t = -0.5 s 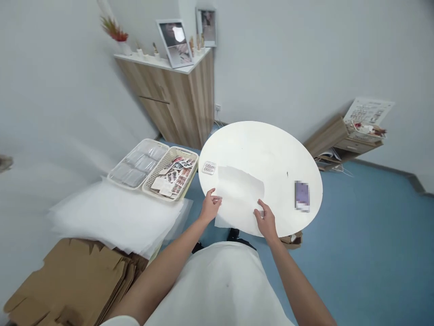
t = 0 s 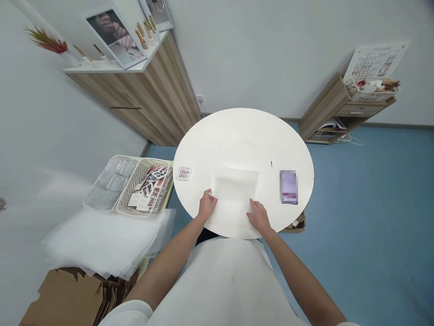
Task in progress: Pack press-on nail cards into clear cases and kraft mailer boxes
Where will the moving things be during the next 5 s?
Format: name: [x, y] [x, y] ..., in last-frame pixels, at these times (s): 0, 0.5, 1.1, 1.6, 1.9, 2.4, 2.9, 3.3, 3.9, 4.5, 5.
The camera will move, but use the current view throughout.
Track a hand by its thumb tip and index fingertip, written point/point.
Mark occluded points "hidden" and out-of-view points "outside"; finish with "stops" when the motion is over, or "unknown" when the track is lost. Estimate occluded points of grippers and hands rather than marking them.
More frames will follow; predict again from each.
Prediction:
white foam wrapping sheet: [235, 201] [233, 201] [231, 195] [231, 195] [231, 195] [231, 195] [231, 195] [231, 195] [231, 195] [242, 194] [238, 196]
clear case with press-on nails: [184, 173] [184, 173] [184, 173] [184, 173] [184, 175] [187, 176] [223, 193] [236, 207] [234, 208] stops
left hand: [216, 200]/[211, 190] [221, 204]/[220, 194] [223, 209]/[225, 199] [196, 195]/[192, 186] [176, 178]/[177, 175] [178, 178]/[185, 179] [212, 194]/[218, 194] [227, 210]/[231, 210] [227, 222]/[233, 207] [227, 220]/[234, 206] [221, 211]/[228, 211]
right hand: [250, 213]/[248, 200] [248, 217]/[247, 205] [244, 213]/[244, 201] [220, 203]/[222, 192] [186, 188]/[194, 180] [184, 184]/[190, 177] [229, 208]/[230, 197] [244, 225]/[242, 210] [240, 224]/[236, 206] [242, 214]/[236, 203] [231, 228]/[236, 205]

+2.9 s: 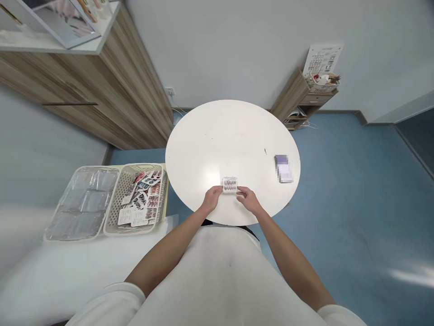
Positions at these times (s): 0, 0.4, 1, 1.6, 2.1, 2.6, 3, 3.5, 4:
clear case with press-on nails: [230, 186] [243, 195] [241, 197] [240, 198] [240, 199] [240, 202] [241, 196] hidden hidden
left hand: [221, 188]/[224, 188] [238, 200]/[240, 199] [238, 212]/[241, 197] [237, 210]/[241, 196] [231, 203]/[237, 201] [233, 208]/[238, 202] [235, 197]/[237, 195] [240, 204]/[243, 191] [236, 201]/[240, 190]
right hand: [239, 198]/[237, 187] [254, 210]/[249, 197] [249, 211]/[243, 195] [248, 201]/[241, 193] [244, 215]/[244, 194] [249, 207]/[243, 201] [249, 196]/[245, 193] [244, 187]/[241, 187] [251, 187]/[248, 184]

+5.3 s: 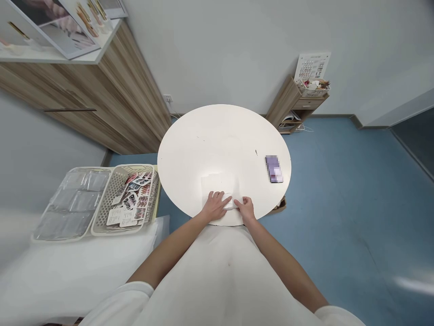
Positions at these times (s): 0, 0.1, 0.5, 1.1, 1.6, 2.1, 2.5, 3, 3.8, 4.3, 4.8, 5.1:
white foam wrapping sheet: [221, 192] [221, 192] [219, 190] [217, 192] [216, 195] [218, 194] [224, 189] [225, 190] [224, 191] [223, 203] [223, 196] [223, 194]
left hand: [225, 211]/[232, 198] [225, 211]/[231, 198] [227, 210]/[232, 196] [221, 219]/[226, 206] [210, 210]/[201, 205] [212, 204]/[209, 208] [224, 203]/[221, 207] [228, 211]/[231, 206] [223, 208]/[225, 195] [220, 214]/[223, 211] [219, 201]/[217, 199] [217, 201]/[214, 200]
right hand: [236, 200]/[239, 198] [236, 200]/[240, 196] [234, 200]/[234, 200] [230, 204]/[227, 194] [228, 206]/[224, 195] [228, 206]/[224, 195] [226, 205]/[223, 196] [230, 200]/[229, 193] [226, 216]/[225, 203] [229, 215]/[227, 211] [228, 194]/[228, 193] [229, 195]/[229, 195]

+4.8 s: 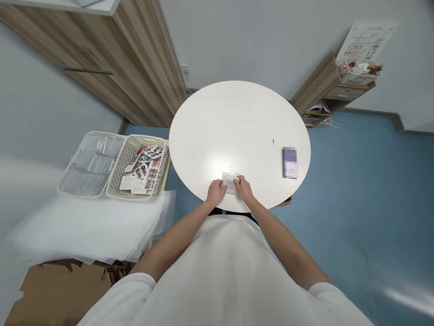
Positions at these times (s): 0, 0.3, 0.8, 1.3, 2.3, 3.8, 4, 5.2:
white foam wrapping sheet: [231, 183] [229, 182] [230, 182] [207, 172] [183, 153] stops
kraft cardboard mailer box: [61, 294] [61, 294] [61, 294] [61, 294] [61, 294] [61, 294] [61, 294] [62, 303]
left hand: [225, 187]/[223, 184] [224, 187]/[221, 185] [225, 195]/[221, 187] [205, 183]/[200, 175] [181, 166]/[177, 156] [124, 278]/[118, 268] [107, 305]/[101, 296] outside/[96, 322]
right hand: [235, 181]/[236, 180] [237, 183]/[237, 182] [234, 197]/[234, 187] [209, 185]/[212, 173] [183, 166]/[189, 153] [161, 244]/[158, 238] [136, 275]/[132, 260] [104, 322]/[104, 308]

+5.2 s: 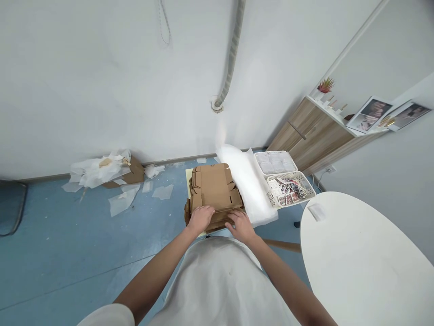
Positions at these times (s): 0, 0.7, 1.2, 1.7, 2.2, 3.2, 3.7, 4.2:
kraft cardboard mailer box: [214, 188] [225, 199] [232, 208] [299, 225] [336, 274] [353, 280] [346, 280] [346, 278]
left hand: [214, 212]/[215, 215] [224, 227]/[225, 224] [223, 222]/[211, 207] [278, 228]/[273, 228] [321, 253]/[314, 254] [325, 275]/[332, 272] [326, 272]/[339, 279] [336, 280]/[356, 270]
right hand: [227, 224]/[227, 217] [249, 213]/[249, 204] [260, 221]/[261, 209] [340, 267]/[339, 253] outside outside [388, 312]/[386, 314] [383, 304]/[381, 300]

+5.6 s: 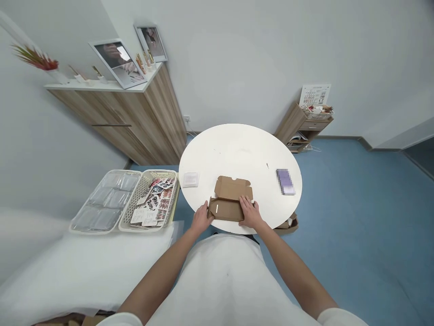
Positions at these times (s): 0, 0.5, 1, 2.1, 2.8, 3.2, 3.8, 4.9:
kraft cardboard mailer box: [231, 200] [230, 200] [229, 202] [228, 204] [234, 201] [233, 201] [237, 203] [247, 181]
left hand: [211, 217]/[207, 202] [223, 216]/[218, 203] [214, 209]/[214, 208] [221, 231]/[217, 200] [228, 227]/[221, 197] [230, 229]/[222, 199] [231, 231]/[225, 202] [240, 202]/[233, 192]
right hand: [240, 224]/[239, 198] [238, 224]/[235, 198] [233, 234]/[235, 202] [236, 234]/[235, 203] [255, 213]/[255, 208] [247, 213]/[250, 206] [252, 221]/[254, 221] [263, 194]/[262, 196]

